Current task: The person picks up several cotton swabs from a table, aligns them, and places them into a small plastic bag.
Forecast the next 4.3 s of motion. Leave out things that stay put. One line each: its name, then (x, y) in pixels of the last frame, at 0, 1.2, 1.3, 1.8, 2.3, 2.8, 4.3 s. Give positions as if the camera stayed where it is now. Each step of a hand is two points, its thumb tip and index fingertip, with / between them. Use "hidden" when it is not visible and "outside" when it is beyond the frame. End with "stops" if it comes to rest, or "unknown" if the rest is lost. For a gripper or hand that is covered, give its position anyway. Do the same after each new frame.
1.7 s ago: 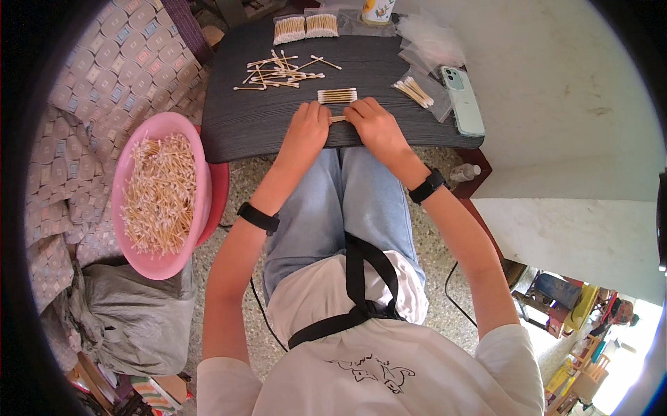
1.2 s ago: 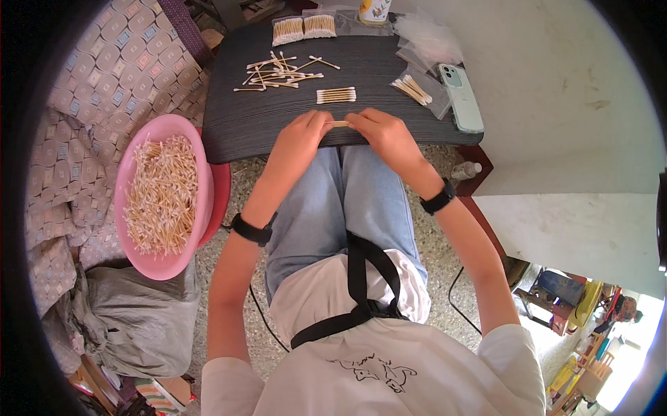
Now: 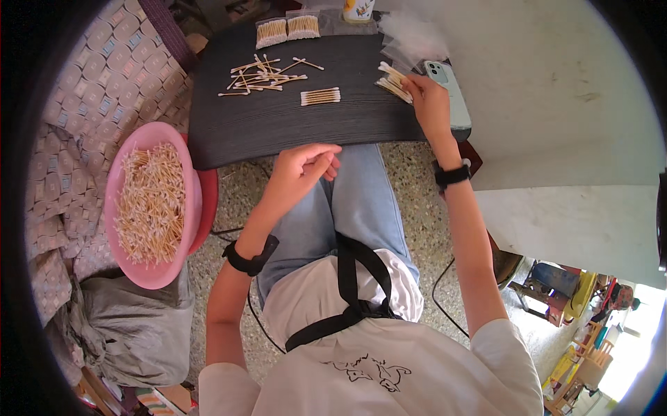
small bundle of cotton swabs: (396, 74) (426, 128) (429, 130) (420, 133) (423, 133) (418, 128) hidden
small clear plastic bag with swabs: (401, 86) (396, 101) (396, 101) (395, 100) (395, 101) (397, 100) (390, 100)
left hand: (330, 155)/(338, 147) (406, 135)/(402, 127) (405, 134)/(402, 127) (404, 127)/(401, 126) (403, 131)/(399, 132) (405, 131)/(402, 128) (408, 129)/(407, 113)
right hand: (401, 85)/(401, 83) (432, 139)/(433, 139) (436, 140)/(436, 140) (425, 141)/(426, 142) (429, 142)/(429, 142) (423, 137)/(424, 138) (416, 121)/(418, 113)

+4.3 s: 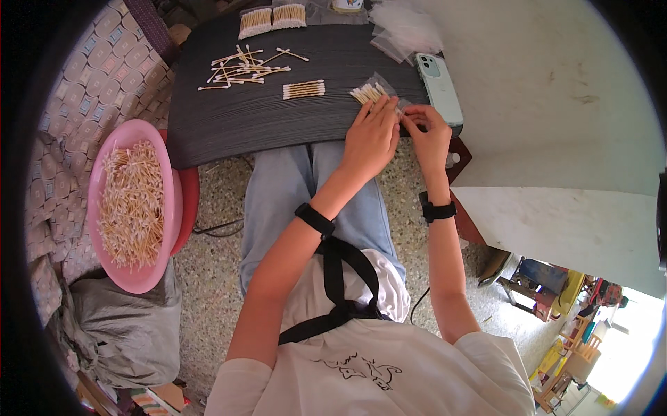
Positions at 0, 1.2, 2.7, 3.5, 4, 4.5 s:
small clear plastic bag with swabs: (377, 94) (378, 95) (397, 117) (397, 117) (386, 112) (380, 126)
left hand: (397, 123)/(395, 106) (403, 123)/(396, 101) (380, 104)/(381, 104) (371, 101)/(375, 109) (359, 97)/(368, 110) (360, 103)/(376, 121)
right hand: (404, 114)/(407, 106) (406, 104)/(405, 97) (455, 100)/(437, 89) (404, 111)/(403, 111) (408, 118)/(396, 110) (399, 115)/(384, 118)

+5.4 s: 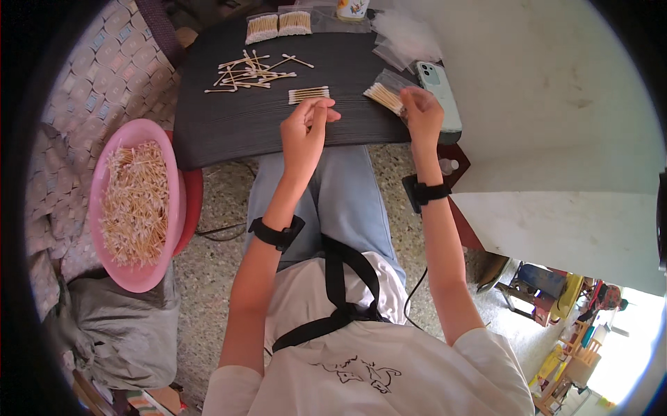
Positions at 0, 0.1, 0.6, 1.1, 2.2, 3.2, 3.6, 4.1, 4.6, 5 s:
small bundle of cotton swabs: (308, 95) (308, 95) (310, 95) (309, 100) (323, 138) (411, 92) (352, 107) (388, 118) (374, 126) (367, 126)
small clear plastic bag with swabs: (392, 94) (389, 93) (395, 98) (395, 98) (395, 98) (393, 98) (340, 108) (335, 108) stops
left hand: (324, 103)/(332, 103) (320, 111)/(320, 103) (301, 103)/(302, 81) (300, 105)/(300, 97) (321, 142)/(331, 126) (305, 134)/(314, 131) (336, 136)/(337, 125) (365, 136)/(358, 127) (360, 126)/(353, 124) (355, 121)/(349, 119)
right hand: (402, 88)/(405, 89) (400, 90)/(412, 87) (322, 106)/(321, 85) (323, 103)/(316, 97) (336, 138)/(328, 143) (414, 96)/(415, 100) (364, 118)/(362, 118) (397, 127)/(396, 127) (381, 135)/(381, 135) (372, 132)/(373, 129)

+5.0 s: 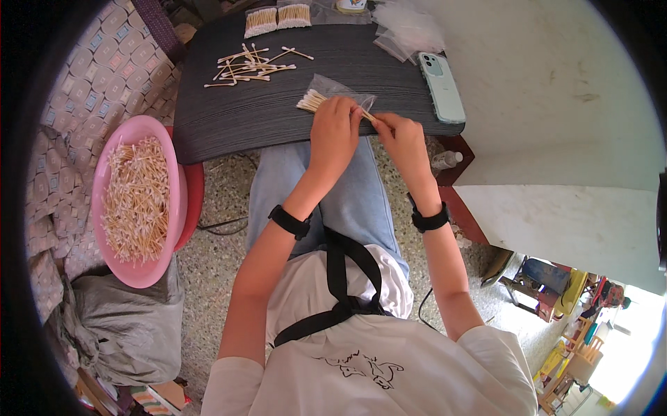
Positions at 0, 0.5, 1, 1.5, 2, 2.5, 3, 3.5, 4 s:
small bundle of cotton swabs: (370, 116) (358, 106) (362, 103) (342, 105) (336, 100) hidden hidden hidden hidden
small clear plastic bag with swabs: (335, 97) (330, 97) (337, 106) (332, 107) (335, 108) (336, 108) (334, 108) (335, 109) (343, 112)
left hand: (358, 111)/(352, 110) (354, 114)/(352, 104) (324, 99)/(324, 88) (328, 99)/(322, 91) (328, 103)/(327, 90) (330, 103)/(329, 90) (327, 104)/(327, 89) (330, 105)/(327, 90) (335, 106)/(330, 84)
right hand: (375, 123)/(377, 119) (362, 107)/(378, 87) (370, 110)/(382, 96) (353, 108)/(365, 91) (339, 104)/(349, 86) (345, 102)/(344, 95) (338, 99)/(336, 89) (346, 94)/(349, 88) (376, 95)/(372, 86)

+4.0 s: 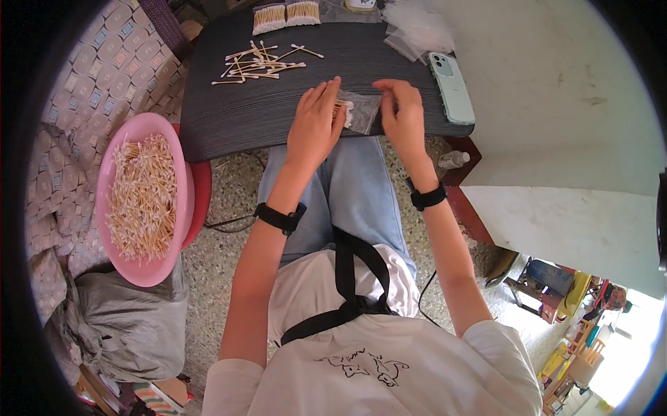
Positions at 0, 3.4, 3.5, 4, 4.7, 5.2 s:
small clear plastic bag with swabs: (352, 111) (335, 106) (329, 107) (375, 76) (383, 84) (383, 84)
loose pile of cotton swabs: (257, 63) (257, 63) (257, 63) (257, 63) (255, 62) (290, 87)
left hand: (344, 105)/(339, 83) outside outside (297, 101)/(298, 78) (272, 87)/(260, 62) (282, 84)/(279, 65)
right hand: (385, 95)/(382, 86) (354, 109)/(358, 103) (341, 118)/(348, 107) (379, 82)/(388, 69) (278, 76)/(275, 71) (328, 99)/(315, 94)

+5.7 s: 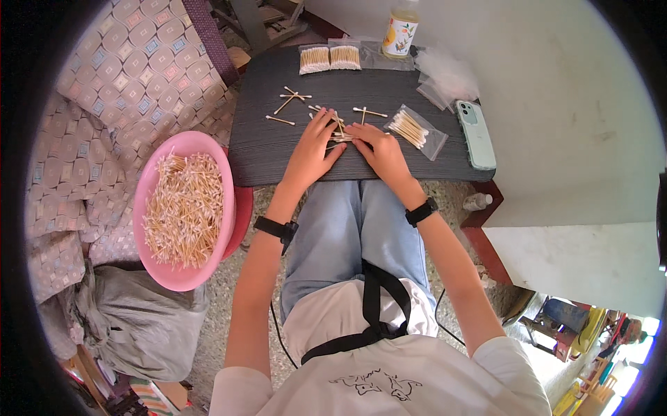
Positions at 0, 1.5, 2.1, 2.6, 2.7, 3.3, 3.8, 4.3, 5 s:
loose pile of cotton swabs: (339, 130) (339, 129) (336, 120) (348, 134) (346, 135) (345, 134) (368, 144) stops
left hand: (344, 146)/(340, 122) (332, 133)/(331, 113) (324, 117)/(329, 100) (339, 134)/(345, 119) (337, 136)/(341, 122) (326, 114)/(324, 112) (364, 155)/(363, 126) unknown
right hand: (354, 140)/(349, 129) (340, 143)/(347, 113) (353, 135)/(354, 126) (366, 144)/(362, 135) (365, 145)/(360, 135) (364, 145)/(360, 133) (376, 142)/(374, 125) (367, 161)/(371, 133) (376, 155)/(374, 131)

